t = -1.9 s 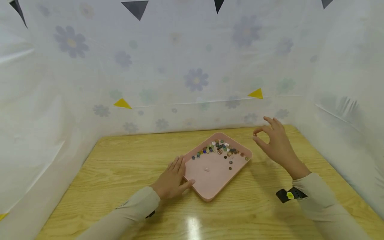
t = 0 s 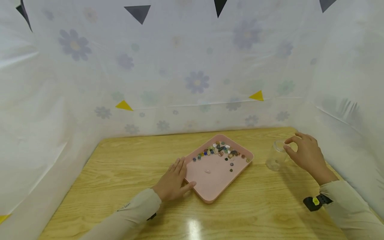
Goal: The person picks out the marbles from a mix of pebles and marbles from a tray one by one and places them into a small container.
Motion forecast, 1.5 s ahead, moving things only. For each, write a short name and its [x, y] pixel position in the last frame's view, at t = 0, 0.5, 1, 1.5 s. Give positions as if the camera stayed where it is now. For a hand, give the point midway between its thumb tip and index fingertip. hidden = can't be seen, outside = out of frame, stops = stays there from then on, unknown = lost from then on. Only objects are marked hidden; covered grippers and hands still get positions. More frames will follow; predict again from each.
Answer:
right hand: [286, 146] [287, 145] [268, 141] [225, 145]

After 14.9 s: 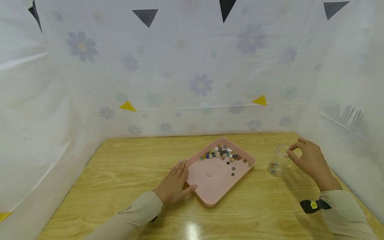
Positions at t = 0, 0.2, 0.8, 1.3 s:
right hand: [291, 152] [290, 151] [265, 147] [232, 149]

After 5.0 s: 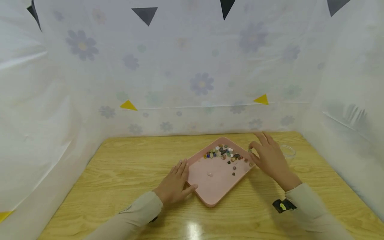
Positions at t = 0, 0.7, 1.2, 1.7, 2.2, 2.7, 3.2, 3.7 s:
green glass marble: [250, 151] [289, 152] [290, 151] [288, 150] [281, 167] [281, 167] [281, 167] hidden
right hand: [252, 152] [292, 153] [294, 152] [292, 150] [291, 150] [291, 151] [290, 151] [260, 147]

